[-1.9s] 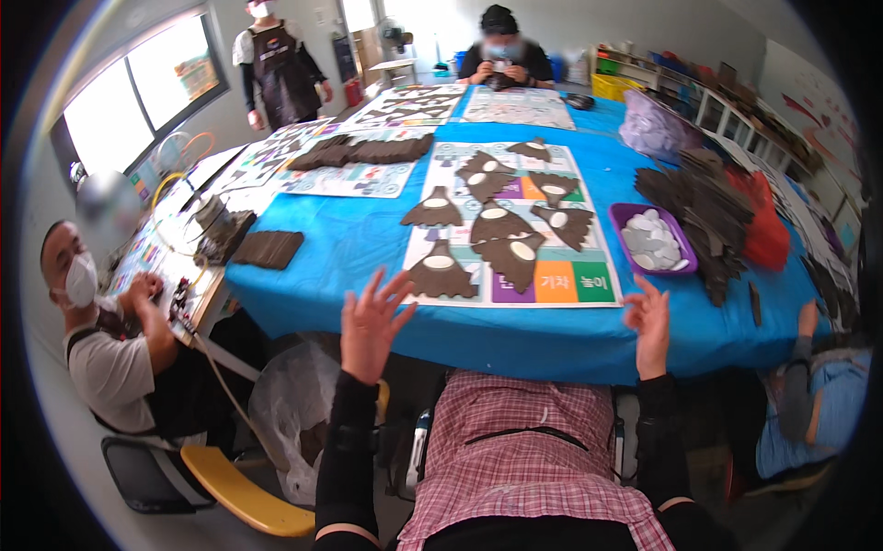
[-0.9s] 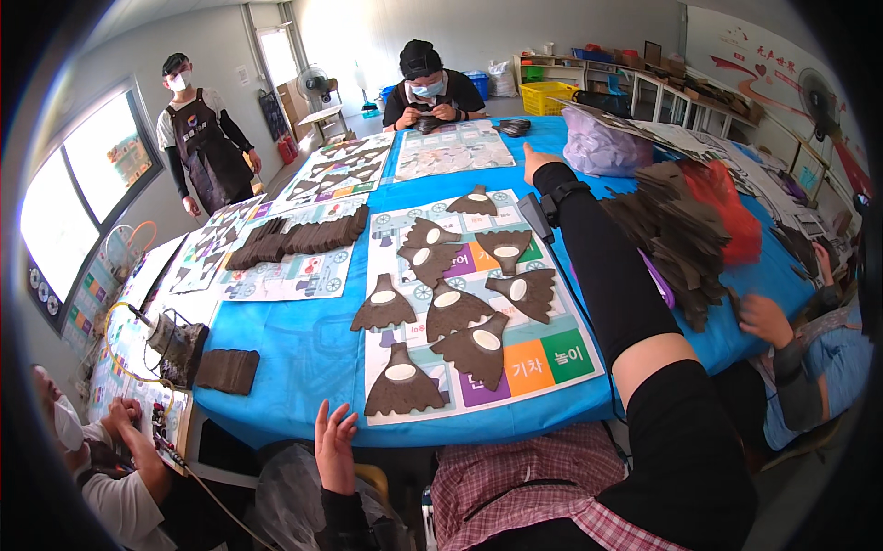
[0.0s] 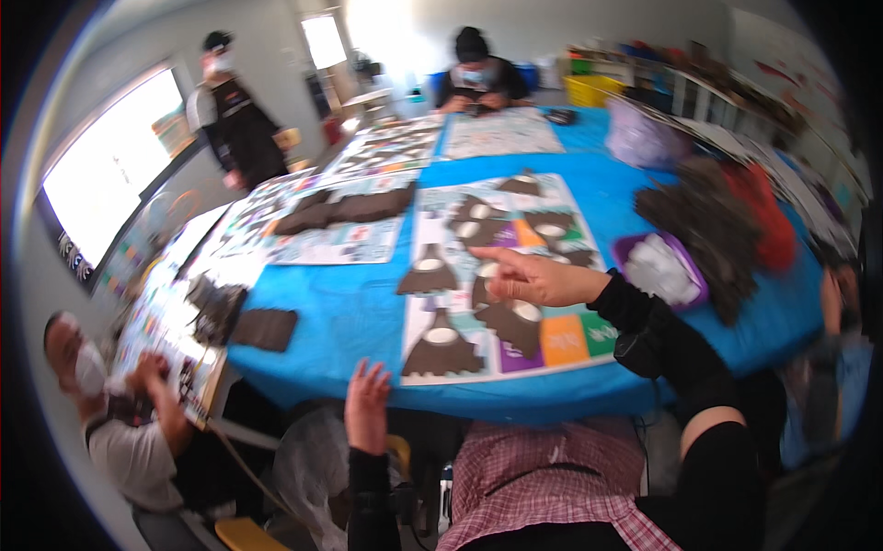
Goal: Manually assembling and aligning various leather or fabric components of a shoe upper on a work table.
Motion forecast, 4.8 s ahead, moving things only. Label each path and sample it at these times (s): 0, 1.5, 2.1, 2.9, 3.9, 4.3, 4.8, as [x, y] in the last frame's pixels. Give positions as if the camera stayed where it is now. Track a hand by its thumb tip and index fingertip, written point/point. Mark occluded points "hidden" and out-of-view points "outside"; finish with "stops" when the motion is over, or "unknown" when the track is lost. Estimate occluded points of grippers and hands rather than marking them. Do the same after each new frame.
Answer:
left hand: [352, 387]/[356, 365] [493, 439]/[505, 431] [496, 435]/[509, 427] [502, 432]/[516, 424] unknown
right hand: [507, 273]/[479, 242] [572, 392]/[574, 371] [578, 388]/[581, 366] [584, 383]/[586, 360] [581, 384]/[584, 362] [574, 389]/[578, 366] [576, 390]/[580, 367]

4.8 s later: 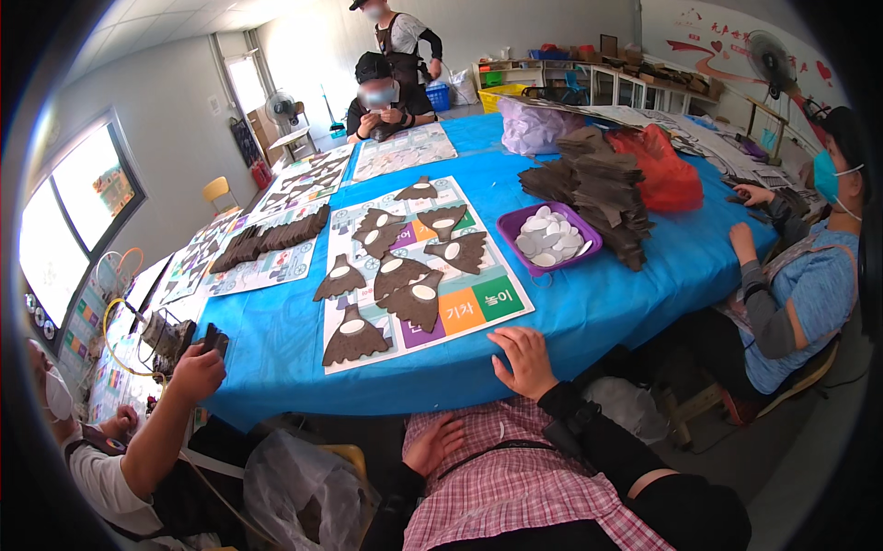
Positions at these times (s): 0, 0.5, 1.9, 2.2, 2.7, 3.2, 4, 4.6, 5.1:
brown scalloped leather piece 1: [417, 191] [417, 191] [417, 191] [420, 192] [417, 197] [410, 197] [456, 294] [469, 300] [470, 304]
white oval insert: [421, 186] [421, 186] [421, 186] [425, 186] [422, 191] [415, 189] [451, 282] [465, 290] [465, 294]
left hand: [438, 422]/[452, 415] [436, 421]/[450, 415] [422, 352]/[413, 325] [428, 350]/[422, 324] [426, 352]/[422, 324] [439, 358]/[441, 331] [428, 314]/[427, 292] [442, 320]/[443, 298] [449, 322]/[457, 302]
right hand: [496, 359]/[494, 336] [497, 358]/[494, 335] [424, 198]/[443, 195] [425, 207]/[444, 196] [427, 206]/[441, 198] [417, 215]/[432, 202] [491, 313]/[491, 306] [494, 290]/[483, 288] [492, 294]/[480, 294]

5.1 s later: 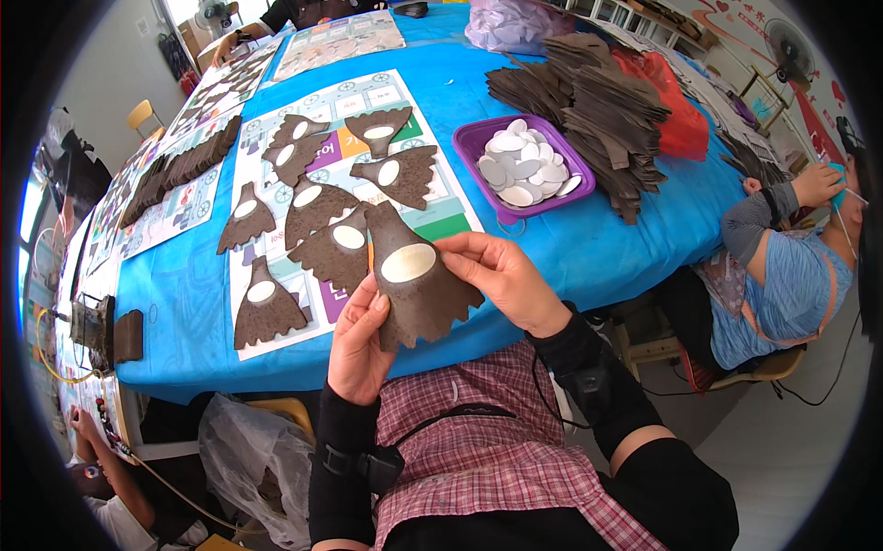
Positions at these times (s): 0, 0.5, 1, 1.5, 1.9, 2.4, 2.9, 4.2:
brown scalloped leather piece 1: [415, 278] [408, 284] [407, 277] [405, 276] [406, 286] [409, 308] [423, 306] [398, 281]
white oval insert: [408, 263] [403, 269] [410, 263] [409, 259] [434, 234] [379, 252] [381, 261] [390, 265]
left hand: [385, 297]/[397, 261] [378, 298]/[379, 262] [394, 302]/[369, 257] [397, 301]/[369, 256] [376, 299]/[354, 255] [384, 291]/[387, 267] [372, 290]/[392, 275] [355, 294]/[354, 254]
right hand: [448, 258]/[430, 253] [449, 271]/[449, 257] [424, 290]/[432, 265] [430, 282]/[429, 265] [468, 239]/[471, 231] [419, 278]/[389, 250] [417, 234]/[420, 217] [420, 263]/[423, 267]

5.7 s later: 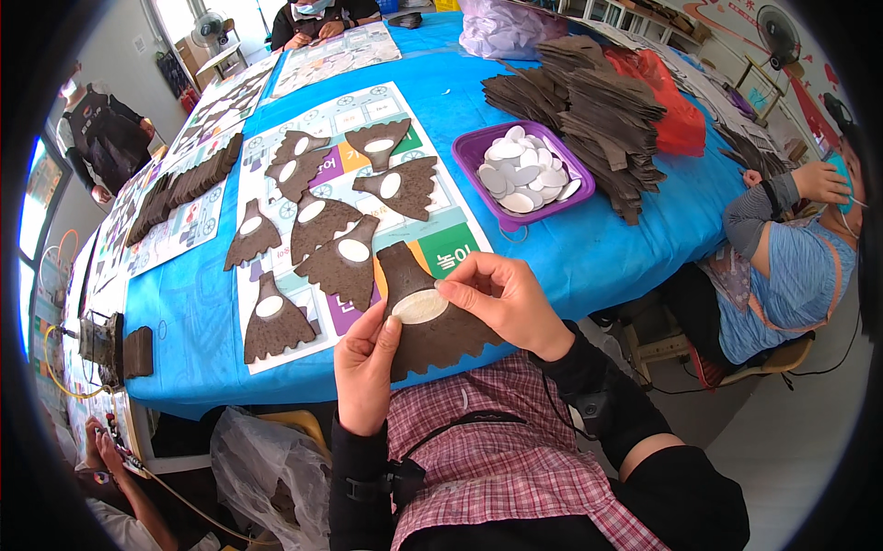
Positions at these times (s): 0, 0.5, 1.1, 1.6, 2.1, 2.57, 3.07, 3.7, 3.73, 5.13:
brown scalloped leather piece 1: [428, 320] [425, 317] [420, 328] [440, 307] [443, 265] stops
brown scalloped leather piece 3: [344, 262] [344, 262] [344, 262] [344, 262] [344, 262] [349, 284] [355, 290] stops
white oval insert: [419, 306] [417, 302] [425, 297] [433, 294] [438, 255] stops
left hand: [395, 322]/[393, 294] [389, 330]/[400, 292] [390, 333]/[389, 323] [422, 344]/[377, 287] [331, 332]/[328, 302] [329, 345]/[321, 323] [311, 366]/[296, 344] [375, 349]/[376, 325] [378, 349]/[380, 324] [346, 347]/[349, 318]
right hand: [444, 290]/[448, 294] [444, 283]/[447, 289] [461, 308]/[450, 293] [478, 297]/[472, 272] [432, 315]/[427, 303] [405, 338]/[391, 317] [400, 365]/[382, 328] [422, 179]/[425, 160] [424, 178]/[428, 160] [399, 157]/[413, 133]

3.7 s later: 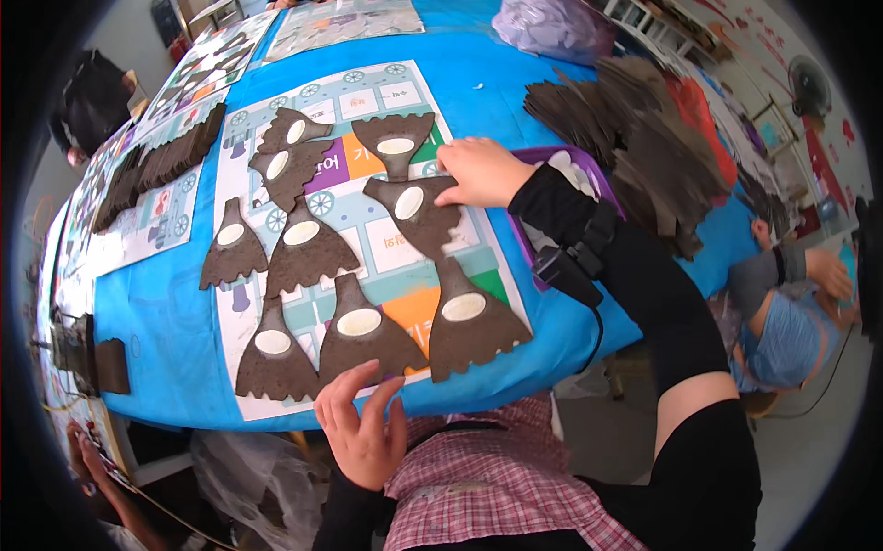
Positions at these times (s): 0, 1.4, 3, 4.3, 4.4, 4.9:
brown scalloped leather piece 7: [393, 139] [389, 126] [391, 117] stops
brown scalloped leather piece 8: [288, 171] [288, 171] [269, 176] stops
brown scalloped leather piece 9: [287, 131] [287, 131] [287, 131] [341, 147] [342, 146] [325, 122]
left hand: [390, 405]/[394, 384] [354, 403]/[360, 379] [232, 296]/[224, 255] [212, 353]/[204, 326] stops
right hand: [442, 191]/[449, 170] [413, 157]/[430, 129] [307, 193]/[305, 185] [397, 175]/[396, 174] [393, 174]/[394, 172] [296, 38]/[295, 30]

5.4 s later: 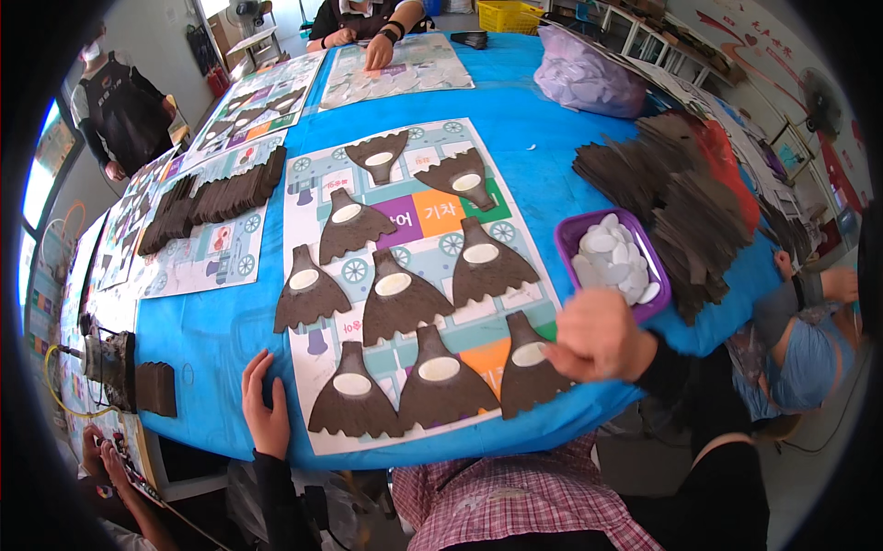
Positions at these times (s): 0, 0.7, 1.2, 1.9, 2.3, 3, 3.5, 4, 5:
left hand: [275, 383]/[271, 359] [286, 425]/[291, 404] [331, 442]/[339, 417] [401, 421]/[390, 396] [394, 434]/[375, 412] [399, 432]/[380, 407] [394, 441]/[378, 418] [403, 431]/[388, 403] [469, 484]/[464, 471]
right hand: [540, 344]/[581, 345] [598, 351]/[585, 345] [599, 345]/[581, 337] [577, 354]/[559, 329] [559, 356]/[538, 339] [563, 348]/[537, 337] [549, 347]/[524, 337] [574, 345]/[549, 336] [519, 482]/[511, 472]

